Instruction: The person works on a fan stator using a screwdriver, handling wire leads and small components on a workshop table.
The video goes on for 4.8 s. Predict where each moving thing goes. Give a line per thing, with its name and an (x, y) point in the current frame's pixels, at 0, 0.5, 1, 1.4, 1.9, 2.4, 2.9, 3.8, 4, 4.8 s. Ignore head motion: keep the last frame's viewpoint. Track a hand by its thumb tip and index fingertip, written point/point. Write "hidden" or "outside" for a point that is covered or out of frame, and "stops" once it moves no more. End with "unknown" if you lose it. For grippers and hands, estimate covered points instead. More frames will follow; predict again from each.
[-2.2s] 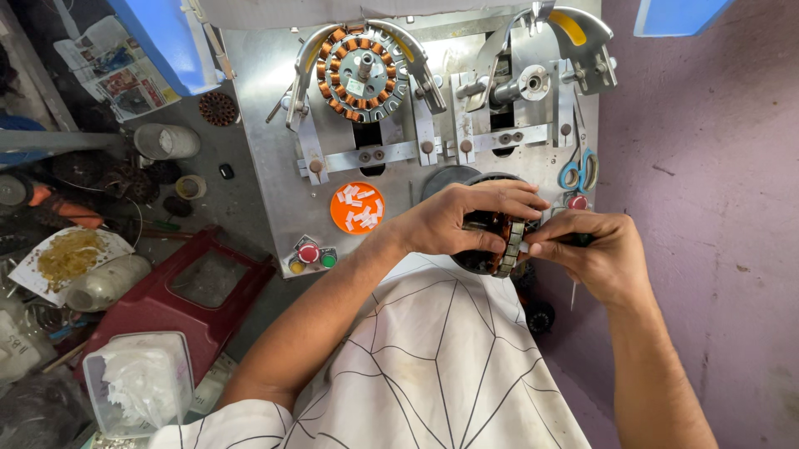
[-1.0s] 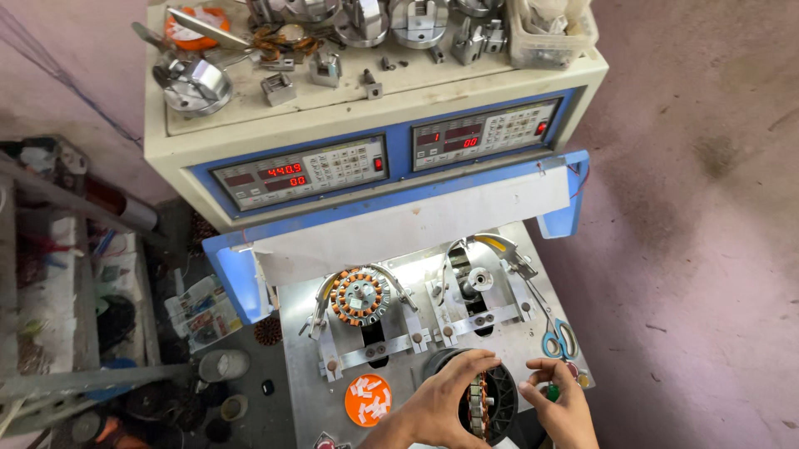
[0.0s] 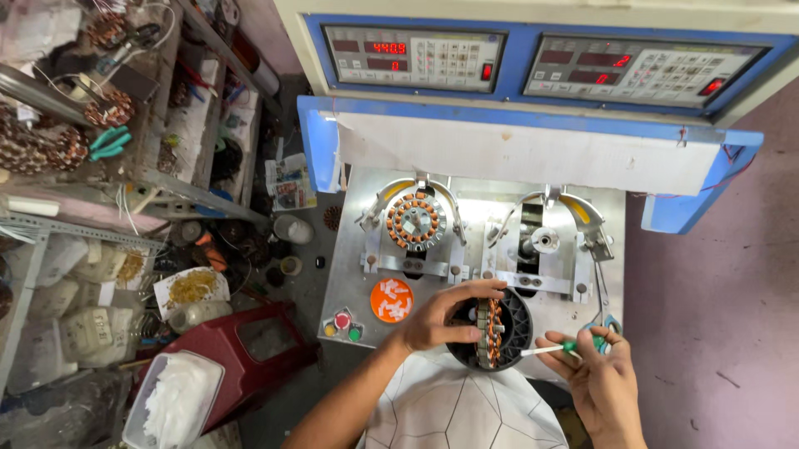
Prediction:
green-handled screwdriver: (574, 347) (558, 343) (557, 349) (559, 350) (554, 362) (525, 386) (528, 333) (511, 332) (623, 347) (550, 344)
left hand: (476, 337)/(498, 296) (475, 325)/(498, 306) (480, 332)/(493, 313) (478, 331)/(493, 310) (479, 329)/(497, 304) (480, 329)/(495, 311) (479, 325)/(494, 310) (482, 320)/(495, 300) (438, 302)/(437, 288) (397, 311)/(395, 306)
right hand: (584, 333)/(591, 328) (525, 339)/(583, 330) (526, 342)/(579, 337) (529, 342)/(582, 335) (526, 349)/(577, 356) (509, 357)/(540, 382) (510, 330)/(546, 328) (507, 331)/(517, 336) (576, 331)/(617, 331) (525, 335)/(528, 328)

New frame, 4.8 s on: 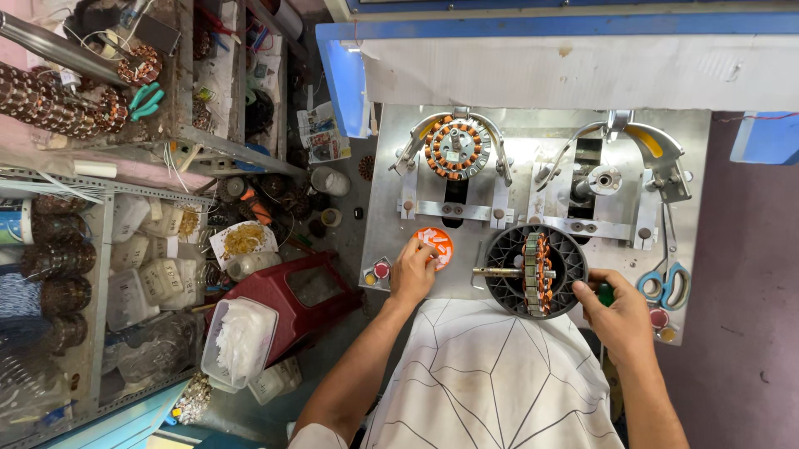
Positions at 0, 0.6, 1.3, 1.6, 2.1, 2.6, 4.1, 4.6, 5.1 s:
copper-wound fan stator with shaft: (536, 273) (549, 272) (548, 260) (548, 260) (548, 260) (547, 272) (551, 285) stops
green-handled screwdriver: (604, 296) (602, 327) (587, 323) (587, 319) (598, 320) (597, 320) (601, 282) (609, 274) (601, 269)
small white insulation piece: hidden (519, 284) (549, 303) (553, 301) (558, 299) (561, 288) hidden hidden hidden
left hand: (436, 262)/(433, 257) (504, 285)/(505, 277) (539, 301)/(544, 296) (544, 297)/(548, 293) (548, 298)/(547, 288) (536, 284)/(557, 248) (546, 283)/(563, 263) (540, 298)/(562, 261) (541, 295)/(562, 248)
right hand: (576, 286)/(579, 279) (559, 312)/(573, 286) (559, 308)/(563, 298) (563, 304)/(568, 297) (560, 308)/(572, 296) (566, 293)/(573, 286) (566, 296)/(569, 284) (573, 293)/(574, 283) (567, 292)/(575, 279)

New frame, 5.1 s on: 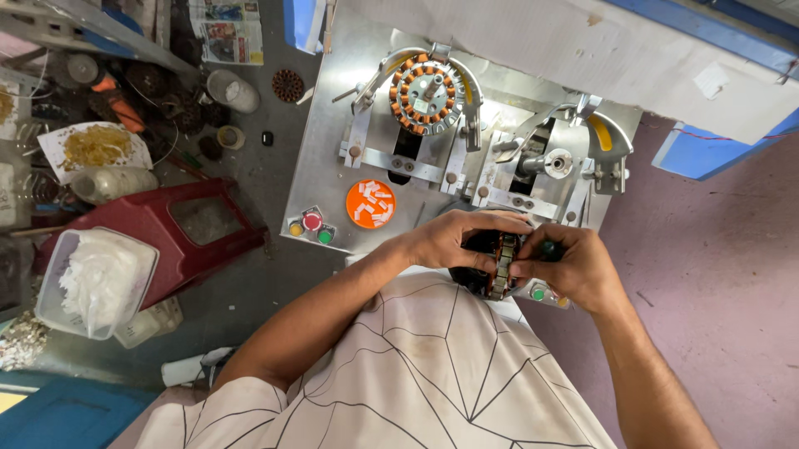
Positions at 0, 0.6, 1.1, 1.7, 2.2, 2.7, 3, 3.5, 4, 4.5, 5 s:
green-handled screwdriver: (549, 251) (594, 269) (592, 336) (558, 313) (589, 294) (584, 259) (586, 295) (606, 300) (614, 308) (585, 313) (584, 310)
left hand: (495, 272)/(526, 230) (507, 307)/(537, 238) (508, 290)/(536, 242) (502, 277)/(525, 258) (504, 268)/(527, 253) (510, 271)/(531, 252) (477, 244)/(477, 224) (371, 199)/(370, 191) (386, 196)/(386, 192) stops
right hand: (514, 269)/(523, 257) (599, 268)/(619, 250) (553, 306)/(630, 337) (537, 296)/(570, 329) (551, 279)/(622, 283) (548, 267)/(603, 247) (563, 288)/(610, 296) (575, 290)/(635, 295) (579, 297)/(639, 299) (572, 294)/(577, 277) (567, 290)/(566, 277)

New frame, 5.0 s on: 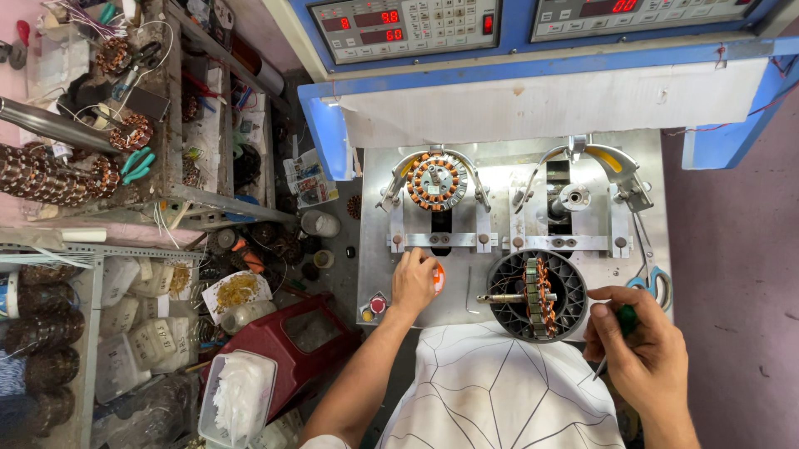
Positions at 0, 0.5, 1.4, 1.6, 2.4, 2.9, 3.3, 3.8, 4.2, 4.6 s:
copper-wound fan stator with shaft: (538, 297) (538, 297) (538, 297) (538, 297) (539, 295) (544, 305) (545, 308) (546, 312) (545, 311) (541, 308)
green-handled screwdriver: (623, 324) (577, 324) (573, 327) (575, 323) (582, 338) (573, 340) (571, 322) (574, 315) (587, 295) (597, 291)
small white insulation piece: hidden (440, 270) (543, 316) (540, 312) (548, 307) (547, 305) (543, 301) (544, 304) hidden hidden
left hand: (432, 271)/(435, 267) (441, 261)/(438, 257) (536, 319)/(534, 308) (535, 321)/(533, 307) (519, 302)/(530, 271) (532, 305)/(544, 284) (534, 304)/(544, 283) (536, 305)/(546, 285) (535, 304)/(545, 284) (533, 319)/(544, 284)
right hand: (597, 308)/(593, 296) (547, 313)/(540, 298) (552, 319)/(553, 309) (549, 317)/(551, 309) (553, 311)/(558, 305) (552, 310)/(557, 307) (547, 308)/(549, 300) (548, 310)/(550, 299) (561, 312)/(560, 297) (564, 307)/(564, 298)

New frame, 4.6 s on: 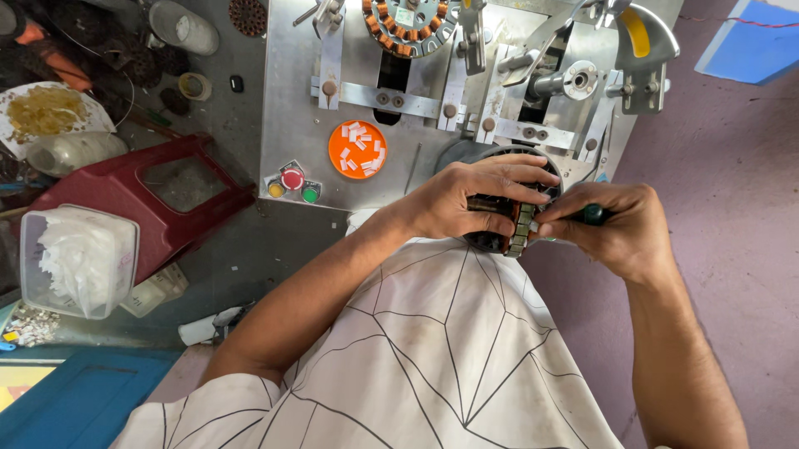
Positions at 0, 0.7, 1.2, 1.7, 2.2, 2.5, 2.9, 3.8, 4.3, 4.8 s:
copper-wound fan stator with shaft: (521, 226) (522, 225) (526, 220) (538, 222) (533, 222) (529, 221) (533, 217) (529, 222) (535, 204) (535, 204)
green-handled screwdriver: (591, 216) (578, 221) (623, 228) (623, 289) (585, 286) (604, 245) (629, 274) (602, 209) (692, 251) (658, 252)
left hand: (512, 241)/(544, 205) (512, 228)/(543, 197) (525, 273)/(556, 179) (519, 234)/(559, 185) (515, 233)/(546, 204) (513, 230)/(544, 197) (462, 128)/(436, 94) (524, 217)/(545, 195) (372, 159)/(368, 142) (363, 155)/(360, 133)
right hand: (542, 227)/(548, 216) (535, 225)/(545, 211) (638, 226)/(656, 212) (575, 259)/(668, 290) (554, 254)/(626, 295) (567, 238)/(639, 244) (584, 245)/(669, 275) (563, 220)/(612, 207) (639, 235)/(722, 242) (635, 238)/(680, 221)

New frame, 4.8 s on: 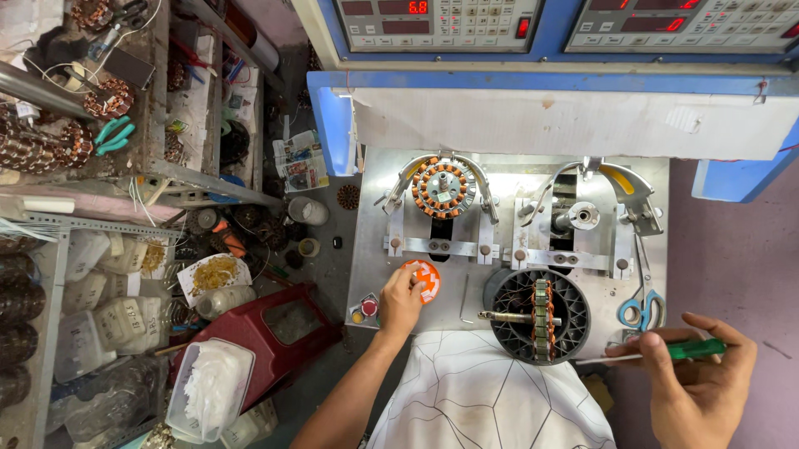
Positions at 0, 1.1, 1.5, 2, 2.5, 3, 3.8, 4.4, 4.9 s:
green-handled screwdriver: (678, 350) (595, 363) (607, 366) (586, 373) (590, 373) (577, 373) (580, 357) (608, 333) (605, 320)
small white insulation piece: hidden (555, 343) (557, 338) (551, 334) (553, 331) (554, 331) (550, 328) (555, 334) hidden
left hand: (422, 285)/(418, 268) (542, 338)/(546, 333) (549, 339)/(545, 328) (543, 338)/(545, 313) (537, 337)/(552, 308) (536, 337)/(551, 308) (538, 328)/(552, 310) (538, 333)/(552, 310) (533, 341)/(548, 302)
right hand: (650, 337)/(688, 319) (564, 340)/(569, 333) (569, 345)/(572, 335) (557, 335)/(565, 330) (556, 337)/(566, 332) (556, 338)/(562, 335) (553, 338)/(556, 328) (563, 342)/(562, 327) (561, 330)/(566, 321)

